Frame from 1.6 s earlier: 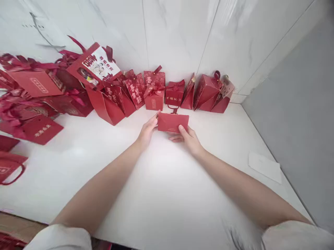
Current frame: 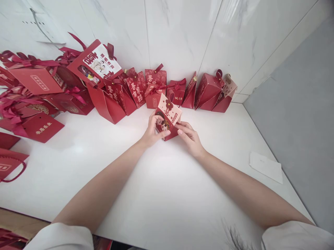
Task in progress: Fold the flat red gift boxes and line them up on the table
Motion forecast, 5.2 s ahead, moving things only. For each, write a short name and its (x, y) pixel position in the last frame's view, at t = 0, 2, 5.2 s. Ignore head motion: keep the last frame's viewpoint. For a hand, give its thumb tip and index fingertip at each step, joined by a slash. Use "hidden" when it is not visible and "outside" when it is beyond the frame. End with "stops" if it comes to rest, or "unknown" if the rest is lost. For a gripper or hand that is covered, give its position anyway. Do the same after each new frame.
red gift box with cartoon wedding couple: (168, 118) (179, 129) hidden
left hand: (170, 131)/(163, 122) (172, 139)/(156, 127) (141, 223)/(142, 162)
right hand: (178, 131)/(173, 125) (186, 136)/(187, 128) (228, 90)/(234, 86)

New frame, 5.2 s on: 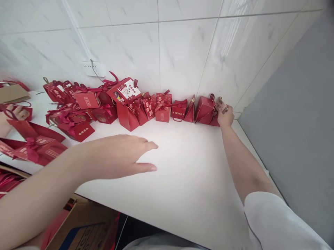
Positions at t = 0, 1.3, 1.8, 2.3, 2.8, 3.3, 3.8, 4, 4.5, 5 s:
red gift box with cartoon wedding couple: (219, 113) (185, 138) (179, 131) (172, 129) (176, 136) (176, 138) (173, 140) (172, 139) (172, 132) (172, 130)
left hand: (153, 168)/(154, 147) (175, 134)/(177, 136) (168, 130)/(172, 131) (164, 126)/(167, 126) (169, 133)/(166, 124) (164, 132)/(163, 122) (161, 129)/(167, 134) (161, 127)/(168, 133) (162, 127)/(169, 128) (162, 128)/(164, 126)

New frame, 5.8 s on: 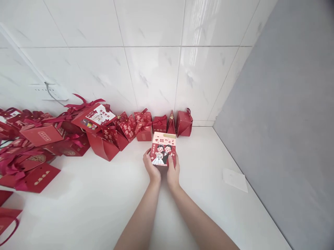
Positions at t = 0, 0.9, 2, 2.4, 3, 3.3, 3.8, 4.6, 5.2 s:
red gift box with cartoon wedding couple: (163, 150) (161, 144) (162, 145) (163, 146) (162, 146) (162, 146) (163, 145) (168, 142) (164, 143)
left hand: (146, 155)/(149, 150) (147, 148)/(157, 144) (151, 149)/(158, 146) (151, 149)/(159, 145) (149, 149)/(158, 146) (149, 149)/(158, 146) (151, 149)/(158, 145) (158, 150)/(160, 147) (153, 150)/(158, 145)
right hand: (170, 156)/(171, 149) (170, 152)/(171, 144) (173, 150)/(171, 145) (173, 150)/(170, 147) (171, 152)/(171, 145) (172, 151)/(169, 146) (173, 149)/(170, 144) (180, 148)/(173, 146) (175, 149)/(170, 146)

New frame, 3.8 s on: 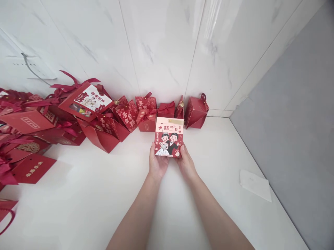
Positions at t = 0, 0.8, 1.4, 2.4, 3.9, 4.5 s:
red gift box with cartoon wedding couple: (169, 138) (175, 135) (170, 136) (170, 135) (164, 134) (160, 130)
left hand: (154, 142)/(163, 137) (163, 143)/(165, 139) (157, 143)/(163, 138) (152, 142)/(170, 137) (156, 144)/(170, 139) (149, 143)/(169, 137)
right hand: (182, 144)/(178, 137) (190, 143)/(181, 139) (185, 144)/(177, 139) (183, 146)/(180, 137) (175, 152)/(179, 138) (189, 144)/(182, 140)

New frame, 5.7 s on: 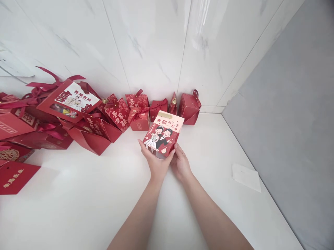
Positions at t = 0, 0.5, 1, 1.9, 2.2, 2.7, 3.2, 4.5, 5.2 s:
red gift box with cartoon wedding couple: (163, 134) (151, 133) (172, 140) (166, 139) (163, 145) (166, 146) (168, 139) (161, 160) (153, 165)
left hand: (175, 152)/(140, 139) (145, 143)/(157, 138) (156, 144)/(173, 149) (151, 148)/(156, 153) (157, 150)/(158, 156) (159, 151)/(160, 161) (138, 149)/(147, 139) (147, 152)/(142, 143) (136, 152)/(147, 152)
right hand: (175, 143)/(169, 139) (179, 143)/(179, 136) (188, 148)/(172, 141) (178, 143)/(176, 150) (178, 142)/(175, 155) (179, 142)/(175, 148) (180, 144)/(180, 145) (170, 153)/(166, 150) (160, 180)/(162, 158)

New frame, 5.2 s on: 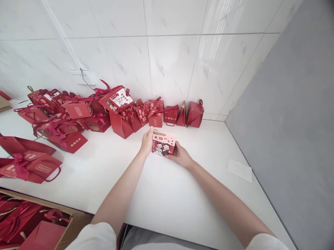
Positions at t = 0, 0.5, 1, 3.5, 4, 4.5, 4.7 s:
red gift box with cartoon wedding couple: (163, 143) (169, 141) (171, 142) hidden hidden hidden hidden
left hand: (154, 130)/(160, 135) (159, 137)/(164, 138) unknown
right hand: (167, 154)/(170, 142) (179, 144)/(175, 141) (178, 147)/(177, 141) (169, 175)/(167, 170) (169, 175)/(166, 173) (166, 174)/(164, 173) (165, 172)/(162, 172)

